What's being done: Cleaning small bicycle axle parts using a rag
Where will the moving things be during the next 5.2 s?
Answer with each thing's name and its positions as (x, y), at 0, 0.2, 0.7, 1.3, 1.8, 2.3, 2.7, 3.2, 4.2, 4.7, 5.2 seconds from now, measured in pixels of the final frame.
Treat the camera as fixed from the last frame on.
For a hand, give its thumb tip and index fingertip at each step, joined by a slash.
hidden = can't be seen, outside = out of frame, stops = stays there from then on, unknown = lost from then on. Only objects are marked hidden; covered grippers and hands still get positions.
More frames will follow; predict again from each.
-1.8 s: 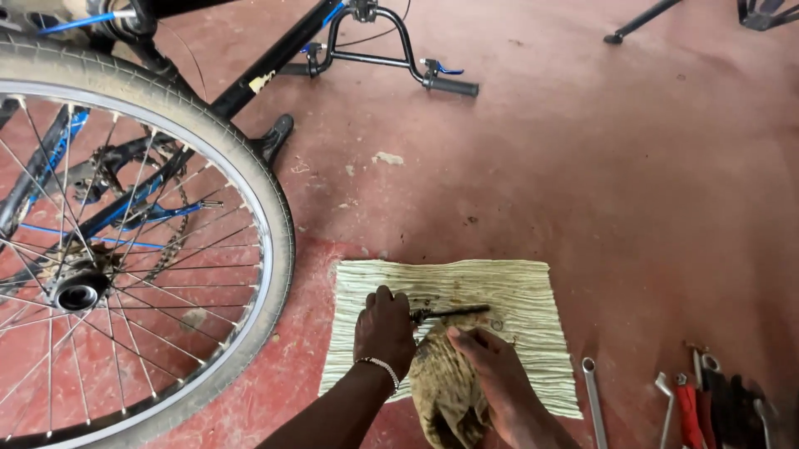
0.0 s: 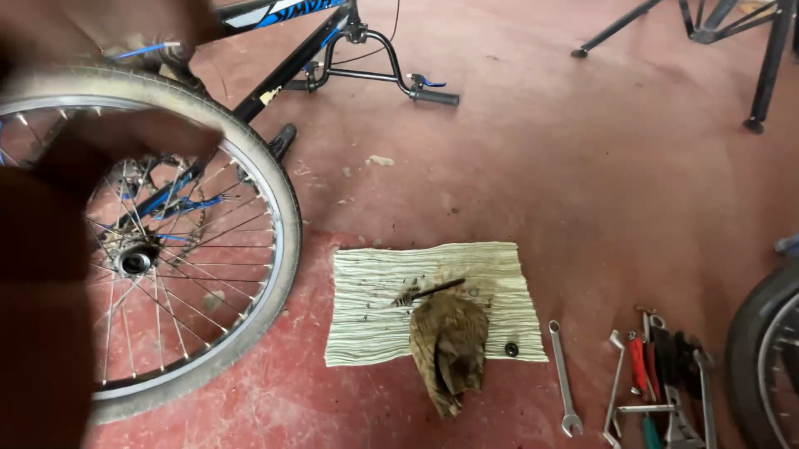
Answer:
black threaded bicycle axle: (429, 292) (429, 292) (429, 292) (426, 264) (432, 329) (409, 390) outside outside (395, 356) (393, 342) (403, 341)
dirty olive-brown rag: (448, 347) (448, 347) (448, 339) (456, 368) (640, 439) outside outside outside hidden hidden outside
left hand: (121, 183)/(163, 155) (322, 220)/(334, 233) (405, 311)/(398, 296) (403, 279)/(397, 277) (384, 323)/(376, 329) (366, 348)/(353, 333) (347, 429)/(367, 402) (330, 412)/(359, 395) (361, 306)/(366, 311) (355, 293)/(365, 308) (358, 281)/(370, 289)

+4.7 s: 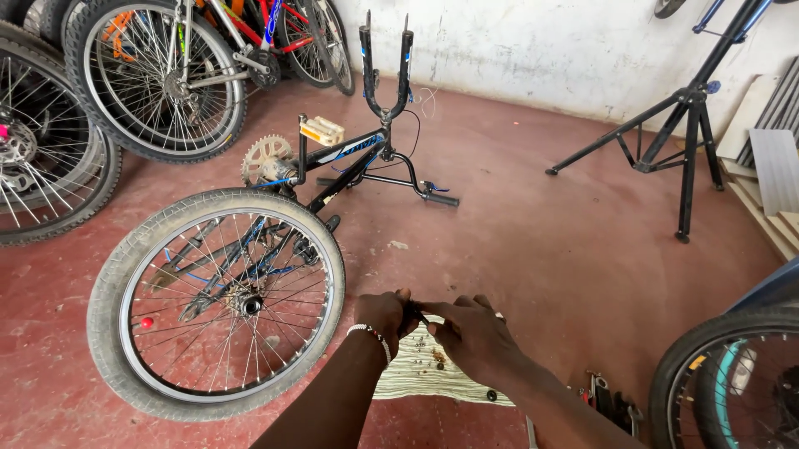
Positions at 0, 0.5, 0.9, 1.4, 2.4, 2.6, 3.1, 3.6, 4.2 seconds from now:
black threaded bicycle axle: (423, 319) (427, 323) (431, 332) (417, 324) (422, 350) (418, 351) (419, 345) (389, 342) (405, 342)
dirty olive-brown rag: hidden (489, 374) (484, 311) (460, 346) (433, 376) (439, 392) (441, 387) (463, 381) (448, 379)
left hand: (401, 292)/(407, 300) (400, 287)/(407, 292) (407, 275)/(400, 282) (403, 273)/(402, 268) (429, 283)/(426, 284) (430, 286)/(437, 289) (431, 286)/(441, 288) (404, 278)/(406, 285) (425, 292)/(428, 293)
right hand: (436, 331)/(423, 311) (443, 331)/(443, 321) (481, 265)/(482, 257) (474, 286)/(478, 268) (439, 304)/(440, 311) (435, 300)/(457, 319) (428, 290)/(445, 321) (475, 285)/(470, 295) (447, 296)/(459, 286)

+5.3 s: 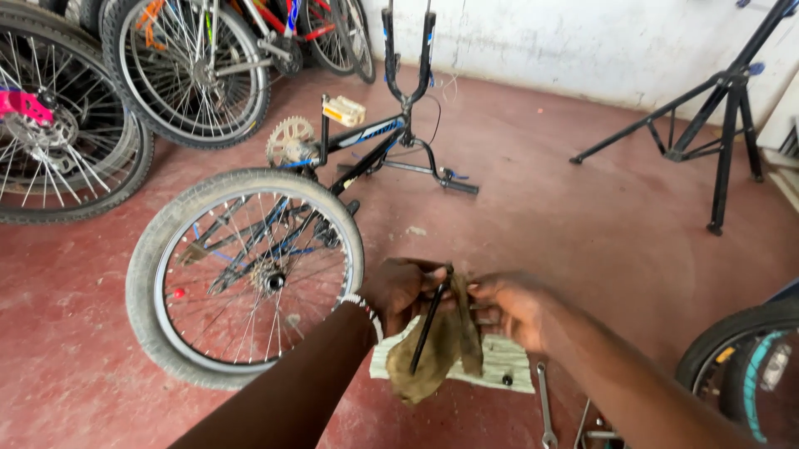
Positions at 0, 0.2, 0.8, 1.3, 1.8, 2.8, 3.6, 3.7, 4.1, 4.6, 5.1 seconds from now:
black threaded bicycle axle: (429, 319) (427, 323) (422, 318) (432, 306) (442, 295) (424, 284) hidden hidden hidden (444, 286) (440, 289)
dirty olive-brown rag: (436, 342) (443, 355) (456, 355) (446, 344) (429, 355) (457, 337) (440, 325) (433, 331) (456, 365) (461, 353) (445, 312)
left hand: (444, 268)/(443, 266) (437, 277)/(448, 271) (435, 271)/(444, 273) (448, 301)/(449, 306) (440, 299)/(446, 302) (423, 289)/(423, 303) (417, 297)/(416, 312) (421, 295)/(424, 309) (435, 291)/(437, 301) (426, 290)/(433, 293) (414, 290)/(423, 295)
right hand: (468, 284)/(466, 284) (456, 284)/(461, 289) (454, 294)/(441, 293) (471, 289)/(460, 293) (466, 298)/(464, 297) (462, 286)/(464, 303) (446, 314)/(445, 311) (447, 306)/(446, 309) (460, 280)/(463, 291) (469, 278)/(464, 286) (460, 276)/(457, 278)

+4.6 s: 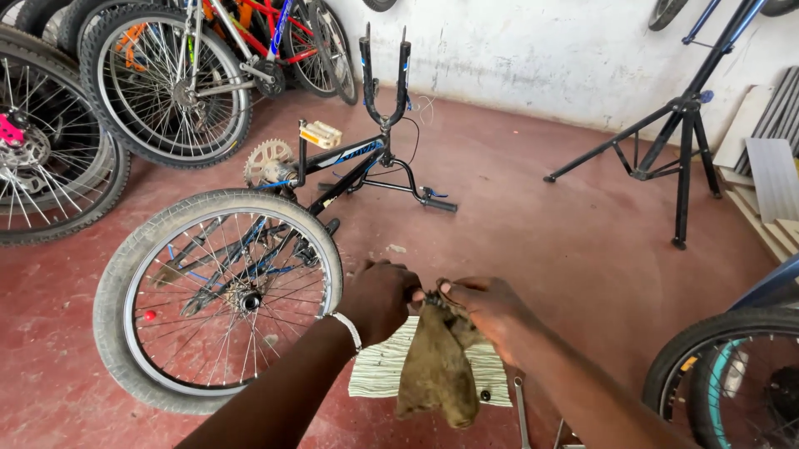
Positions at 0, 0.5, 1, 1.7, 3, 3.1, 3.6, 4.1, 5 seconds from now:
dirty olive-brown rag: (438, 362) (423, 322) (430, 335) (417, 349) (420, 346) (412, 348) (422, 352) (475, 338) (428, 347)
right hand: (445, 289)/(441, 297) (437, 287)/(435, 289) (451, 276)/(460, 277) (430, 306)/(429, 294) (418, 291)/(421, 272) (412, 287)/(410, 279) (452, 296)/(443, 303) (462, 283)/(459, 273) (421, 295)/(428, 295)

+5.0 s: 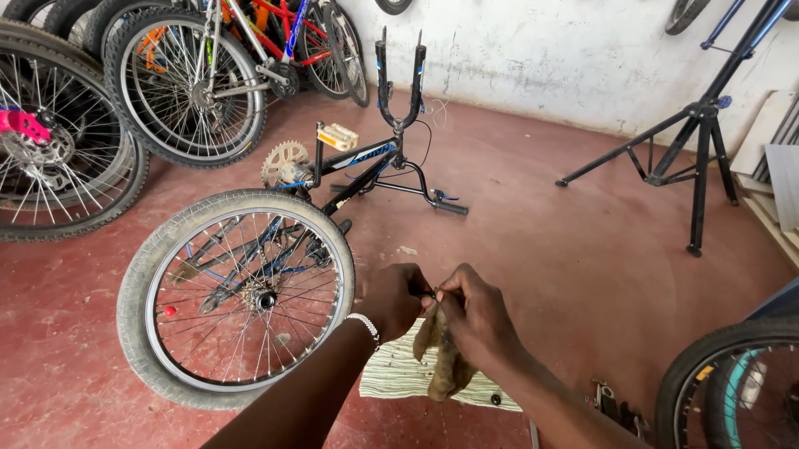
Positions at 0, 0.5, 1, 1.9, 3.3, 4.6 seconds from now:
dirty olive-brown rag: (444, 350) (442, 369) (461, 360) (426, 371) (459, 330) (472, 339)
left hand: (425, 304)/(423, 297) (442, 307)/(442, 300) (432, 304)/(432, 295) (427, 309)/(422, 305) (419, 314)/(416, 301) (418, 296)/(415, 290)
right hand: (438, 298)/(445, 298) (457, 285)/(463, 289) (477, 277)/(483, 274) (447, 299)/(444, 293) (486, 291)/(476, 282) (473, 289)/(461, 299)

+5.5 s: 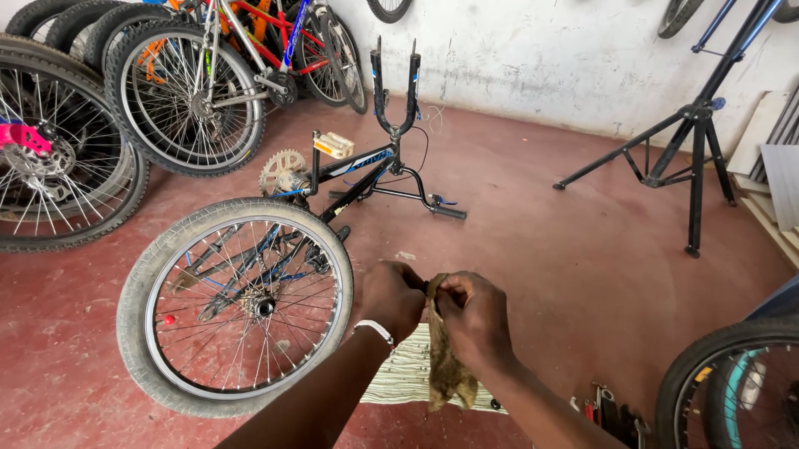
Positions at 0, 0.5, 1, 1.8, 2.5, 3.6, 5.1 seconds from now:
black threaded bicycle axle: hidden hidden (419, 287) (426, 320) (435, 328) (420, 299) hidden
dirty olive-brown rag: (446, 352) (436, 349) (446, 327) (432, 371) (433, 375) (446, 369) (438, 358)
left hand: (419, 296)/(421, 294) (434, 300)/(438, 301) (407, 295)/(417, 303) (424, 300)/(421, 292) (417, 326)/(431, 316) (422, 277)/(418, 299) (425, 275)/(414, 298)
right hand: (438, 297)/(436, 293) (442, 291)/(441, 290) (481, 275)/(480, 264) (433, 298)/(438, 300) (430, 305)/(420, 316) (425, 306)/(436, 328) (431, 299)/(437, 299)

